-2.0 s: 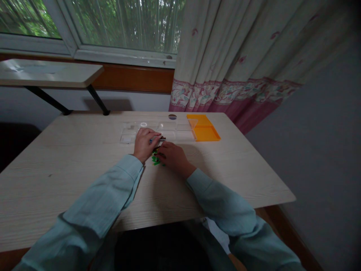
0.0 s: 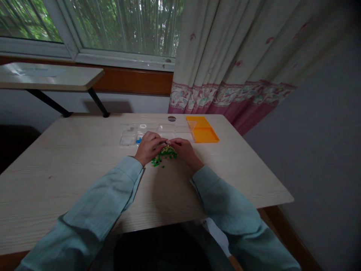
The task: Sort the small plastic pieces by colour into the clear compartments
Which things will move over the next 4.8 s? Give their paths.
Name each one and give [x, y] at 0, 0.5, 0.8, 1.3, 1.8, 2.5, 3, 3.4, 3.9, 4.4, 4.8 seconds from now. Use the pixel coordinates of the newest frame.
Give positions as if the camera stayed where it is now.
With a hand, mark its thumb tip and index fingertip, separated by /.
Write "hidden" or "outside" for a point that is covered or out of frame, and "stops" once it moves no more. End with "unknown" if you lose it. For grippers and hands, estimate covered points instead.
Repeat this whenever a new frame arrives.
small brown plastic piece: hidden [158, 149] [159, 149] [158, 149] [160, 147] [166, 142] [168, 141] [167, 140] [166, 142] [166, 142] hidden
left hand: [165, 146]/[167, 140] [160, 138]/[158, 137] [159, 137]/[158, 137] unknown
right hand: [168, 142]/[167, 143] [168, 144]/[167, 144] [163, 148]/[161, 149] [162, 150]/[160, 150] [162, 147]/[161, 148] [168, 142]/[167, 144] [170, 140]/[168, 141] [169, 140]/[168, 142] [167, 142]/[165, 144] [167, 141]/[164, 145] [170, 140]/[167, 142]

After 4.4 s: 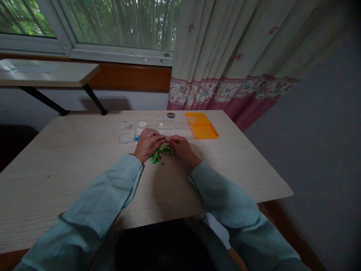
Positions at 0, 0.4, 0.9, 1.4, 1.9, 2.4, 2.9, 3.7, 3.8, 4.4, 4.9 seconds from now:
small brown plastic piece: hidden hidden [156, 146] [156, 146] [156, 146] [155, 147] [157, 145] [166, 138] [166, 138] hidden hidden
left hand: [164, 141]/[166, 137] [159, 136]/[162, 132] [159, 134]/[157, 134] [158, 133]/[159, 130] [155, 131]/[158, 127] [157, 132]/[160, 128] [158, 133]/[161, 130] [165, 141]/[166, 136] [164, 141]/[165, 137] [158, 133]/[156, 133] [158, 134]/[157, 133]
right hand: [167, 138]/[164, 142] [169, 136]/[166, 138] [171, 135]/[167, 136] [170, 135]/[167, 137] [167, 138]/[164, 139] [157, 150]/[155, 148] [159, 147]/[157, 147] [167, 138]/[166, 139] stops

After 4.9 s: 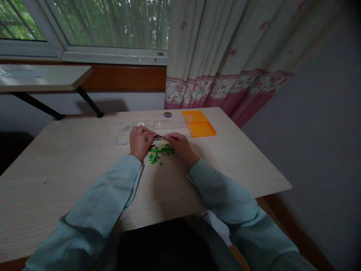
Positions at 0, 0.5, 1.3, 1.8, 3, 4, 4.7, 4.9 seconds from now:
small brown plastic piece: [153, 146] [153, 146] [154, 145] [156, 144] [165, 138] hidden hidden hidden
left hand: [156, 134]/[155, 133] [154, 133]/[156, 130] [154, 133]/[156, 131] [155, 134]/[157, 132] [162, 141]/[161, 137] [155, 135]/[156, 133] stops
right hand: [166, 136]/[163, 137] [166, 137]/[164, 137] [156, 147]/[155, 146] [158, 144]/[157, 146] [166, 137]/[165, 141] [168, 134]/[168, 138] [162, 148]/[158, 147] [162, 148]/[159, 148]

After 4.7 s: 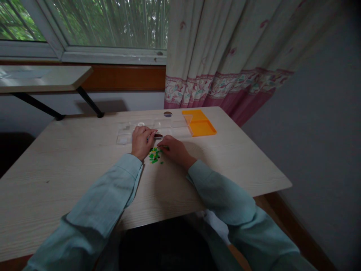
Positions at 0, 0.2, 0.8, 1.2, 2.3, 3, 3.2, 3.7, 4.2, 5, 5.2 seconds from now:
small brown plastic piece: hidden hidden hidden hidden [151, 148] [151, 148] [151, 148] [152, 147] [152, 146] [163, 136] [163, 136]
left hand: [155, 133]/[157, 131] [154, 133]/[157, 131] [156, 134]/[158, 132] [159, 136]/[161, 134] [156, 133]/[155, 132] [155, 133]/[155, 132] [153, 132]/[155, 131] [153, 131]/[155, 131] [153, 131]/[155, 130] [162, 138]/[164, 134] [161, 138]/[163, 135]
right hand: [162, 147]/[159, 147] [163, 148]/[159, 147] [161, 147]/[160, 149] [162, 139]/[162, 140] [169, 131]/[166, 135] [168, 131]/[166, 136] [165, 138]/[163, 139] [155, 148]/[153, 149] [156, 149]/[153, 149] [164, 136]/[163, 137] [165, 136]/[163, 137]

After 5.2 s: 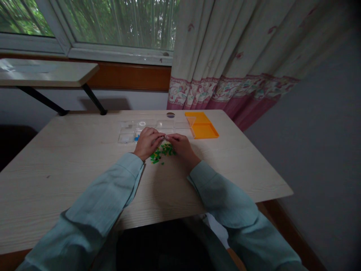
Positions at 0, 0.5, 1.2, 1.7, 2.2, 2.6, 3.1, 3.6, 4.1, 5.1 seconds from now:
left hand: [163, 138]/[165, 135] [160, 135]/[161, 134] [153, 130]/[156, 129] [151, 129]/[154, 127] [153, 130]/[155, 128] [160, 136]/[163, 132] [164, 139]/[164, 133] [163, 137]/[163, 134] [160, 135]/[160, 132] [155, 133]/[160, 129]
right hand: [166, 136]/[164, 137] [168, 134]/[166, 136] [162, 141]/[161, 141] [153, 148]/[151, 149] [155, 147]/[156, 147] [167, 135]/[166, 136] [166, 135]/[164, 136] [166, 135]/[164, 136] [167, 135]/[164, 135] [163, 156]/[161, 155]

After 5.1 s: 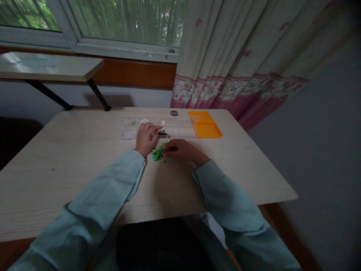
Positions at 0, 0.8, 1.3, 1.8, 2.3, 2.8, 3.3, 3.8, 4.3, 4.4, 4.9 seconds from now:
bunch of small green plastic pieces: [160, 154] [163, 148] [166, 148] [166, 147] [166, 148] [166, 147] [170, 143] hidden hidden hidden hidden
left hand: [158, 131]/[163, 127] [159, 131]/[164, 129] [159, 132]/[164, 129] [159, 132]/[163, 129] [159, 132]/[163, 130] [159, 132]/[164, 130] [160, 133]/[165, 131] [167, 139]/[169, 135] [166, 138]/[166, 136] [166, 138]/[165, 137] [161, 132]/[160, 132]
right hand: [166, 155]/[163, 154] [168, 150]/[162, 151] [169, 148]/[167, 148] [169, 148]/[167, 147] [168, 148]/[167, 148] [169, 148]/[166, 148] [170, 142]/[168, 142] [171, 137]/[169, 140] stops

